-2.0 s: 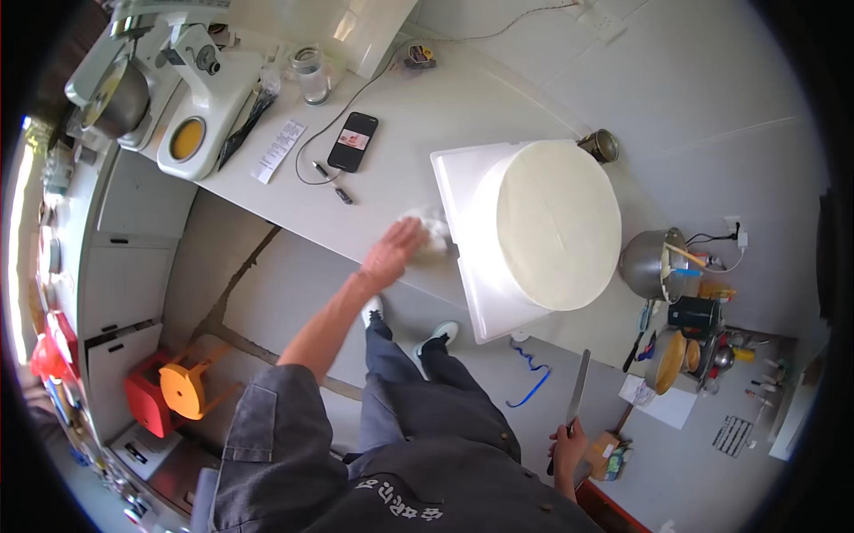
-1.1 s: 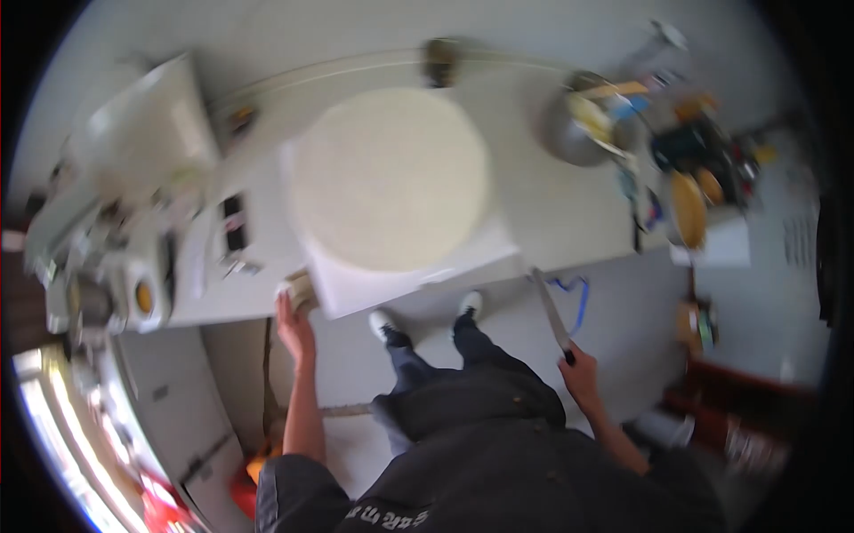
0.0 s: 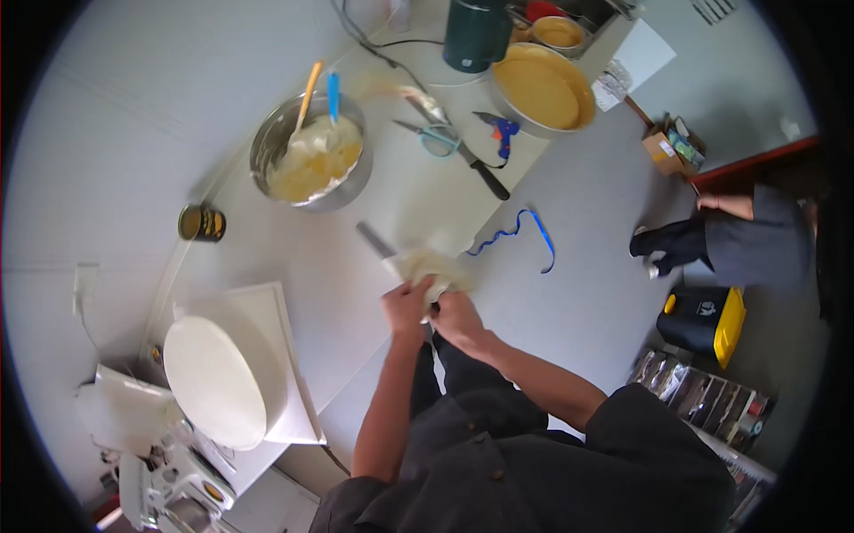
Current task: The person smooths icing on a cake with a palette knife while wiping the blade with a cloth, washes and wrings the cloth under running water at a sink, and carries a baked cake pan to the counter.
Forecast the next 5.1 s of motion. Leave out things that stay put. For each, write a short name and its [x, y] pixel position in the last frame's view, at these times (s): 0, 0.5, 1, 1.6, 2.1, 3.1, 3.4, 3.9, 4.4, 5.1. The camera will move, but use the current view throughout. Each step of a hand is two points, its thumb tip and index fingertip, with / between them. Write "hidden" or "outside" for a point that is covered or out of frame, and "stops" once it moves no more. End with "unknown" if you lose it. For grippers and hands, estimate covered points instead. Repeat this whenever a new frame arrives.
white cloth: [430, 270] [351, 276] [365, 284] [520, 208] [598, 171] [621, 16] outside [607, 7] [611, 14] [572, 5]
black-handled palette knife: [396, 261] [450, 253] [416, 182] [416, 182] [416, 182] hidden hidden hidden hidden hidden
left hand: [428, 284]/[423, 284] [364, 304]/[355, 284] [373, 317]/[376, 311] [496, 308]/[490, 307] [597, 171]/[589, 171] [619, 20]/[620, 15] outside [611, 14]/[612, 13] [624, 22]/[620, 16] [578, 8]/[572, 6]
right hand: [430, 312]/[434, 303] [467, 301]/[470, 279] [507, 298]/[499, 281] [620, 377]/[616, 373] [662, 291]/[657, 288] [689, 115]/[685, 117] [682, 80]/[679, 84] [640, 9]/[636, 8] outside outside/[561, 2]

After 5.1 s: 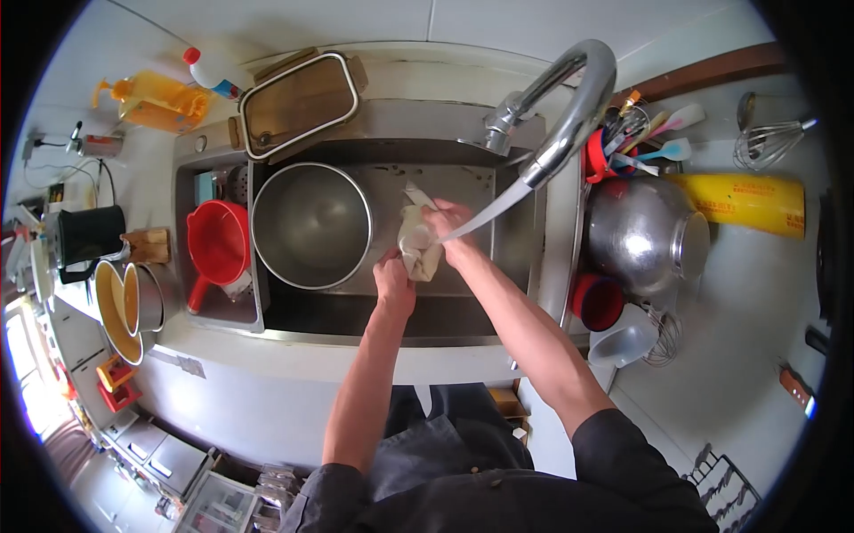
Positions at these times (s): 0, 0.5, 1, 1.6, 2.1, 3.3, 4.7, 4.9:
white cloth: [419, 237] [419, 231] [428, 222] [421, 242] [421, 236] [423, 256] [419, 245] [406, 232]
left hand: [406, 256]/[413, 239] [377, 254]/[399, 257] [415, 228]/[432, 220] [414, 211]/[423, 209] [411, 236]/[421, 221] [423, 227]/[416, 217] [427, 249]/[437, 235] [411, 230]/[431, 221]
right hand: [420, 211]/[420, 207] [440, 201]/[433, 205] [414, 242]/[427, 240] [413, 248]/[420, 246] [419, 190]/[431, 204] [422, 269]/[422, 256] [426, 207]/[428, 191] [417, 211]/[427, 188]

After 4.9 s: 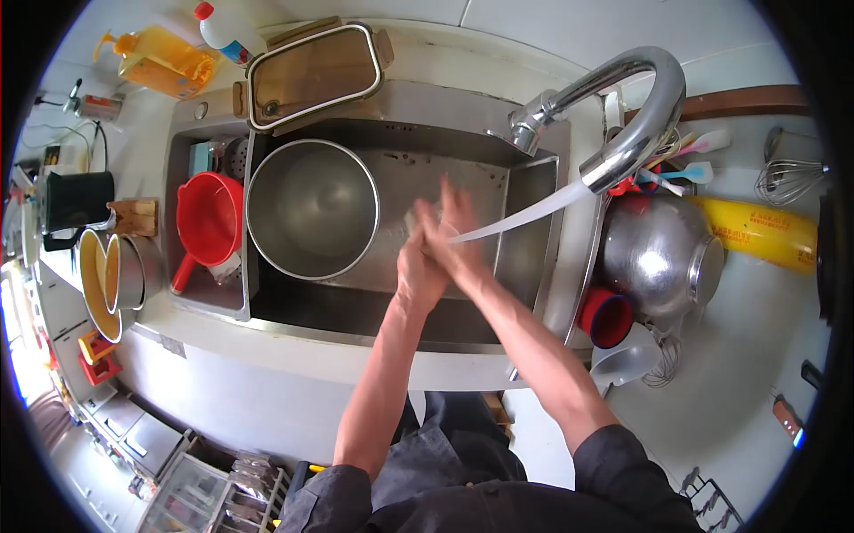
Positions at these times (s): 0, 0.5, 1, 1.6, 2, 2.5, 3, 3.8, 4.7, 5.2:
white cloth: [415, 227] [422, 244] [423, 256] [428, 243] [434, 240] [474, 249] [454, 263] [456, 276] [465, 288] [448, 294]
left hand: [421, 225]/[443, 216] [431, 240]/[442, 230] [421, 224]/[423, 213] [418, 252]/[424, 237] [409, 261]/[415, 250] [461, 212]/[463, 210] [409, 199]/[432, 212] [449, 165]/[457, 211] [415, 223]/[424, 233] [451, 225]/[468, 223]
right hand: [430, 205]/[442, 181] [437, 220]/[438, 213] [417, 254]/[421, 244] [448, 198]/[482, 187] [446, 233]/[443, 238] [506, 212]/[499, 203] [485, 209]/[476, 207] [441, 272]/[442, 287] [468, 293]/[466, 285] [438, 317]/[445, 323]

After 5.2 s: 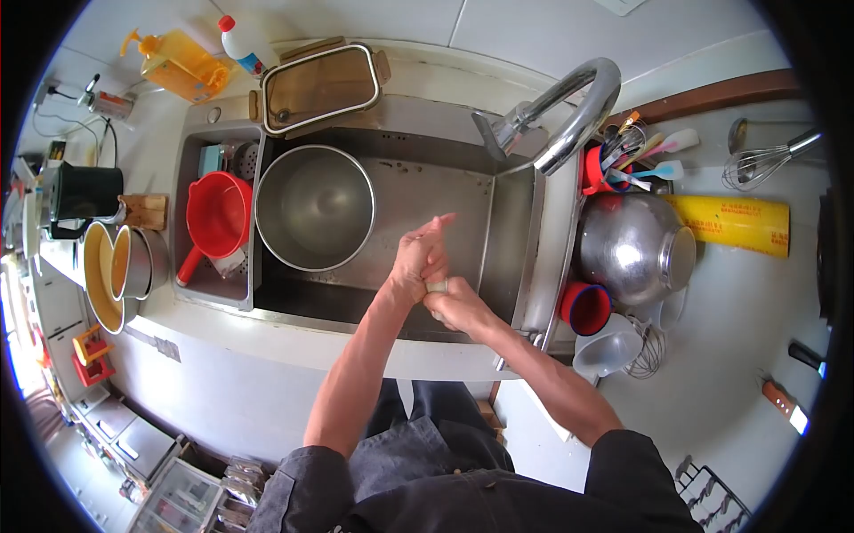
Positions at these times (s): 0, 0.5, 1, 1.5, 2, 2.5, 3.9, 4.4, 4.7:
white cloth: [436, 282] [430, 263] [430, 301] [355, 410] [226, 487] [165, 482] [61, 357] [51, 262] [42, 251]
left hand: [438, 220]/[453, 219] [407, 246]/[413, 245] [431, 293]/[426, 291] [335, 412]/[335, 404] [252, 496]/[248, 489] [174, 488]/[171, 476] [64, 368]/[60, 361] [97, 396]/[101, 395] [73, 373]/[76, 371]
right hand: [427, 303]/[433, 309] [445, 276]/[445, 268] [426, 327]/[434, 299] [369, 401]/[367, 401] [215, 501]/[210, 492] [157, 486]/[155, 480] [62, 354]/[61, 353] [51, 264]/[50, 258] [42, 250]/[41, 247]

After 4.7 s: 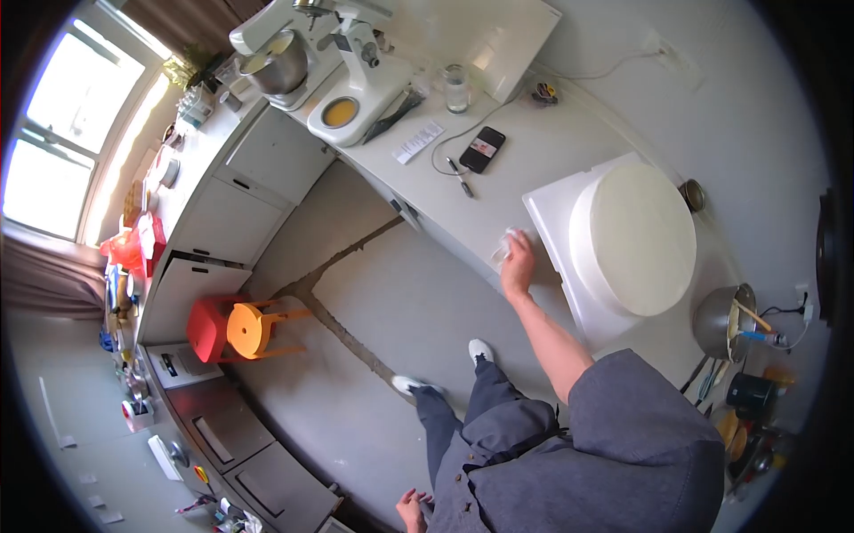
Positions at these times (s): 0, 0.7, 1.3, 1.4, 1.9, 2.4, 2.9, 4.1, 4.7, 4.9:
white cloth: [506, 248] hidden hidden hidden hidden hidden hidden [502, 219] stops
left hand: [415, 491]/[416, 486] [338, 419]/[350, 417] [321, 423]/[323, 416] [313, 421]/[315, 417] [253, 423]/[255, 419] [237, 427]/[240, 423] [246, 426]/[249, 423] [229, 385]/[232, 383] [215, 365]/[220, 362] [214, 347]/[219, 345]
right hand: [513, 249]/[508, 235] [394, 330]/[397, 324] [289, 329]/[297, 333] [272, 326]/[280, 328] [254, 313]/[261, 310] [249, 331]/[255, 325] [243, 336]/[254, 328] [224, 287]/[230, 281] [273, 309]/[279, 299] [301, 315]/[309, 306]

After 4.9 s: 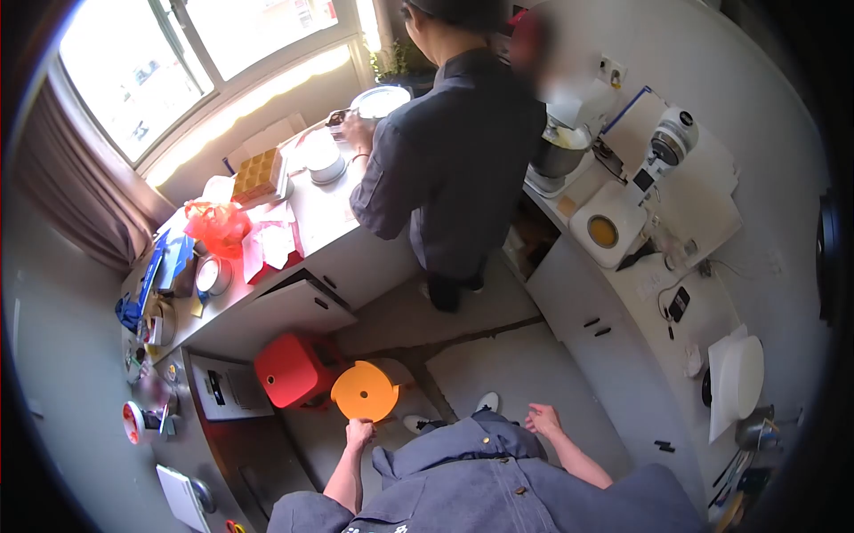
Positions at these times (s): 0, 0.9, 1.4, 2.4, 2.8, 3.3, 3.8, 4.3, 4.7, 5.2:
round metal pan with baked cake: hidden hidden [333, 98] [333, 98] [333, 98] [333, 98] [360, 96] [255, 154] [340, 333] [634, 482]
left hand: [369, 425]/[373, 421] [339, 255]/[345, 252] [336, 116]/[338, 132] [307, 197]/[319, 208] [311, 235]/[316, 237] [318, 134]/[328, 150] [359, 122]/[363, 126] [229, 202]/[234, 193] [287, 325]/[309, 315] [576, 445]/[575, 437]
right hand: [530, 414]/[530, 404] [541, 410]/[543, 405] [517, 398]/[524, 391] [493, 423]/[499, 418] [500, 406]/[508, 400] [504, 408]/[512, 403] [487, 434]/[495, 430] [495, 398]/[499, 392] [463, 377]/[465, 364] [604, 489]/[591, 474]

